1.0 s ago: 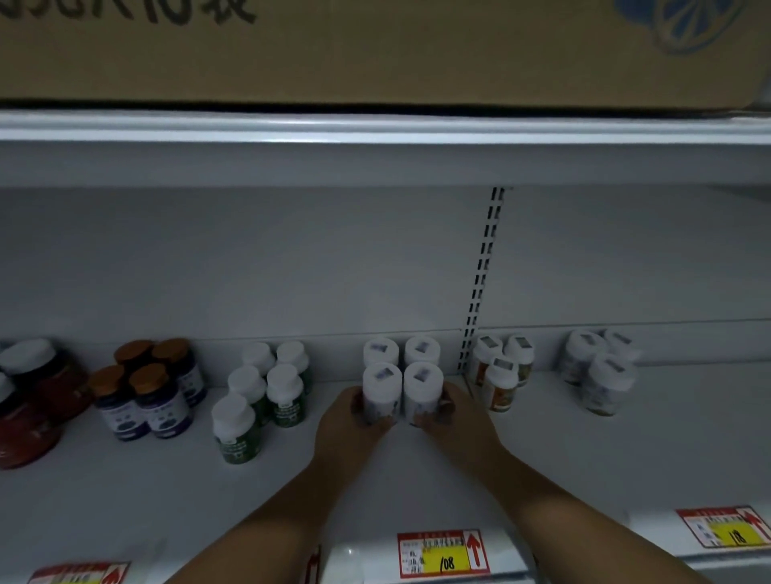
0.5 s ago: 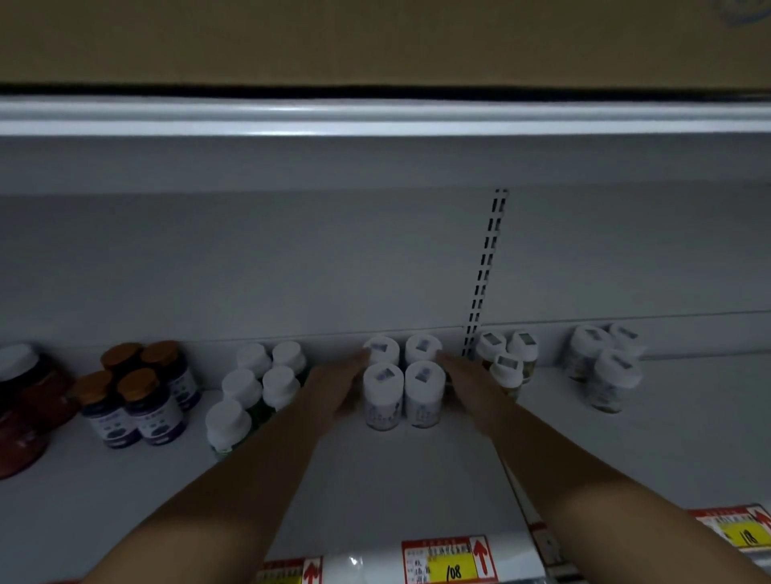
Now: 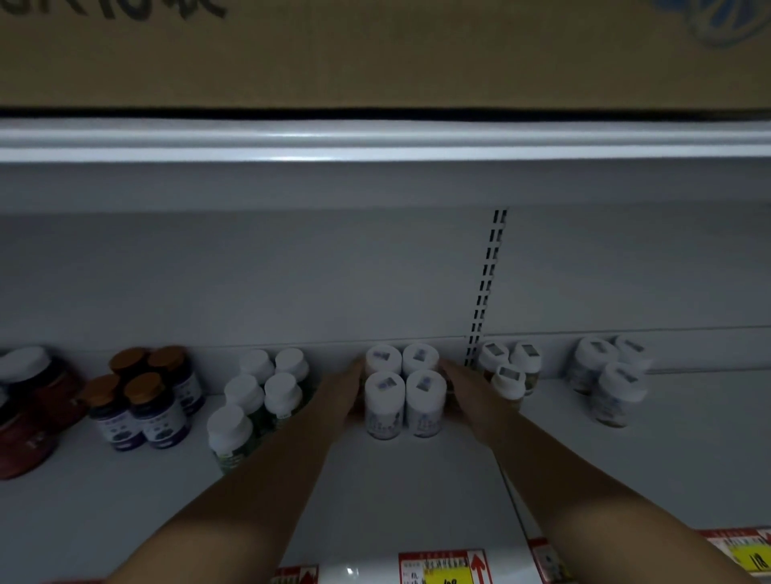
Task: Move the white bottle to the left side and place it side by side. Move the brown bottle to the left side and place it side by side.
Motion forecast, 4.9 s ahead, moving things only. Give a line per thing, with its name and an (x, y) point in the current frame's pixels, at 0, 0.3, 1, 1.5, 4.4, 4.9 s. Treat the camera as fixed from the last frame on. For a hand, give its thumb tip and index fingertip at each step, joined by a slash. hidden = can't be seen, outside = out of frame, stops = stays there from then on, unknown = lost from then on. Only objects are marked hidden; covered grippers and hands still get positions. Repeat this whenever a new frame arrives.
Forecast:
left hand: (371, 353)/(384, 370) (367, 388)/(383, 386) (381, 396)/(381, 377) (367, 393)/(371, 374) (481, 369)/(472, 368) (491, 358)/(500, 357)
right hand: (435, 358)/(426, 372) (446, 386)/(445, 403) (441, 382)/(418, 387) (443, 421)/(456, 404) (491, 402)/(501, 405) unknown

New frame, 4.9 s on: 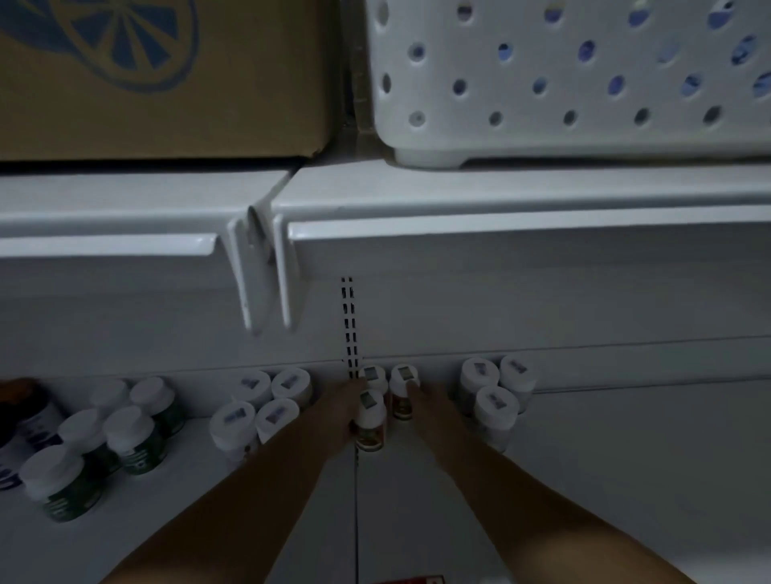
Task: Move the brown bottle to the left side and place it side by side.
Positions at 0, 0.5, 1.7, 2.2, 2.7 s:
left hand: (369, 382)/(381, 381) (370, 371)/(367, 365) (470, 373)/(477, 384) (474, 368)/(472, 385) (469, 382)/(467, 386)

